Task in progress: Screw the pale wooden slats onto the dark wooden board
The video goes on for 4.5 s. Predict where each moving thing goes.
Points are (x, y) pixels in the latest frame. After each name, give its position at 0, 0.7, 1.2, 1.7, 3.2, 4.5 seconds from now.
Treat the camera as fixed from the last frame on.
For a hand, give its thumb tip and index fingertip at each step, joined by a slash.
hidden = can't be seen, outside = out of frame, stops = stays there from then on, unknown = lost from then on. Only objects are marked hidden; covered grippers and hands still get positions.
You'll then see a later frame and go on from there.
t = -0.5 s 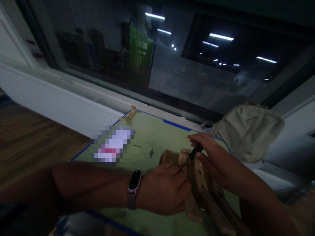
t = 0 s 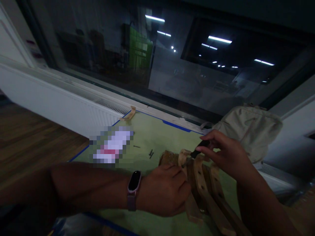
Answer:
black-handled screwdriver: (198, 151) (196, 151) (199, 157) stops
left hand: (190, 202)/(185, 187) (189, 203)/(184, 189) (191, 202)/(188, 189) (177, 198)/(186, 189) (163, 188)/(179, 187) unknown
right hand: (196, 148)/(199, 143) (199, 149)/(199, 143) (193, 151)/(198, 152) (195, 158)/(188, 147) (196, 153)/(186, 138) (191, 155)/(192, 150)

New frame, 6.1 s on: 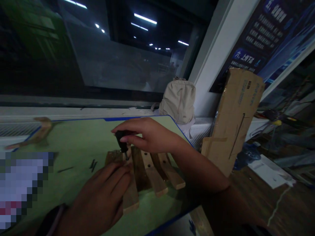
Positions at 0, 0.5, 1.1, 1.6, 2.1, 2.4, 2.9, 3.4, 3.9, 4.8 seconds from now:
left hand: (117, 193)/(133, 177) (121, 192)/(133, 177) (122, 190)/(134, 177) (120, 193)/(133, 180) (126, 190)/(134, 182) (125, 189)/(134, 182) (123, 189)/(135, 178) (123, 190)/(136, 178) stops
right hand: (119, 140)/(109, 137) (117, 144)/(124, 135) (121, 145)/(111, 141) (118, 140)/(110, 140) (120, 138)/(122, 137) (129, 145)/(111, 143) (112, 143)/(130, 140) (122, 147)/(117, 143) (114, 154)/(119, 142) (122, 148)/(114, 148)

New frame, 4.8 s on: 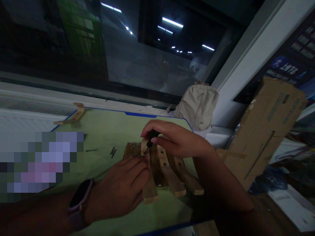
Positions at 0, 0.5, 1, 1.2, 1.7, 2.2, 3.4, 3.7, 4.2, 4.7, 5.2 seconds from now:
left hand: (140, 182)/(151, 174) (146, 182)/(152, 175) (146, 182)/(151, 174) (147, 185)/(151, 174) (146, 185)/(152, 174) (146, 184)/(151, 174) (149, 184)/(152, 172) (150, 186)/(151, 174) (149, 185)/(151, 175) (151, 188)/(151, 174) (140, 190)/(151, 168)
right hand: (150, 141)/(143, 140) (140, 140)/(146, 136) (140, 138)/(148, 134) (149, 137)/(140, 125) (144, 138)/(152, 136) (152, 137)/(149, 137) (145, 137)/(161, 139) (151, 141)/(154, 136) (145, 133)/(162, 137) (149, 142)/(150, 139) (152, 137)/(134, 124)

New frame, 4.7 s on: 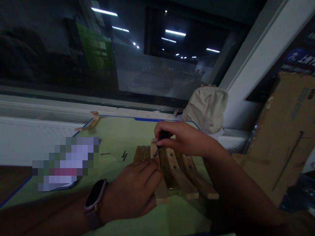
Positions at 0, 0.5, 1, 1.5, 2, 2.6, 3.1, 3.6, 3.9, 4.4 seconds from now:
black-handled screwdriver: (162, 141) (160, 140) (158, 139) (159, 140) (159, 140) (157, 138) (160, 139) (161, 141) (157, 141) (154, 143)
left hand: (162, 191)/(162, 177) (151, 193)/(161, 170) (145, 200)/(159, 172) (145, 196)/(159, 175) (144, 197)/(158, 175) (145, 196)/(159, 175) (145, 197)/(159, 175) (146, 198)/(159, 175) (147, 199)/(160, 175) (149, 202)/(160, 175)
right hand: (158, 144)/(159, 141) (161, 139)/(144, 127) (155, 142)/(145, 129) (151, 143)/(159, 132) (162, 139)/(145, 128) (159, 133)/(147, 127) (151, 141)/(160, 134) (156, 137)/(162, 135) (160, 138)/(156, 135) (159, 142)/(153, 136)

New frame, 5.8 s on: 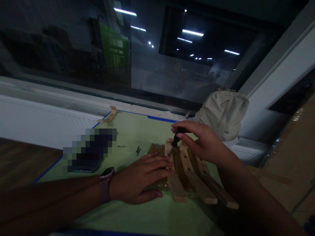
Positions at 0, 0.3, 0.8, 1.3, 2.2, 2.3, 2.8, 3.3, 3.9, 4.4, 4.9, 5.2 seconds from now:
left hand: (163, 196)/(176, 175) (164, 197)/(176, 174) (159, 157)/(157, 137) (142, 147)/(142, 134) (158, 194)/(171, 169) (156, 201)/(172, 172) (154, 198)/(172, 172) (152, 195)/(171, 173) (153, 194)/(171, 172) (151, 196)/(171, 173) (151, 196)/(171, 173) (153, 194)/(171, 173)
right hand: (178, 136)/(171, 129) (176, 137)/(181, 140) (177, 137)/(183, 140) (178, 137)/(185, 141) (176, 139)/(167, 131) (173, 140)/(168, 130) (183, 137)/(169, 124) (177, 136)/(173, 131) (175, 134)/(181, 133) (179, 142)/(166, 130) (178, 138)/(168, 127) (173, 143)/(172, 137)

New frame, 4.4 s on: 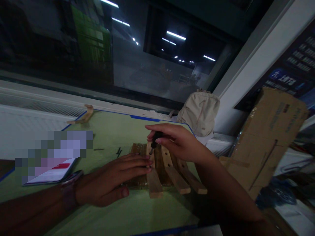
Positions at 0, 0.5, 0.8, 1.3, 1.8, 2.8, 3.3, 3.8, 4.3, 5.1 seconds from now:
right hand: (157, 139)/(144, 129) (156, 136)/(147, 126) (152, 141)/(151, 135) (158, 137)/(147, 128) (157, 135)/(148, 125) (156, 140)/(150, 133) (159, 136)/(146, 124) (155, 132)/(159, 131) (155, 137)/(152, 132) (157, 133)/(156, 130)

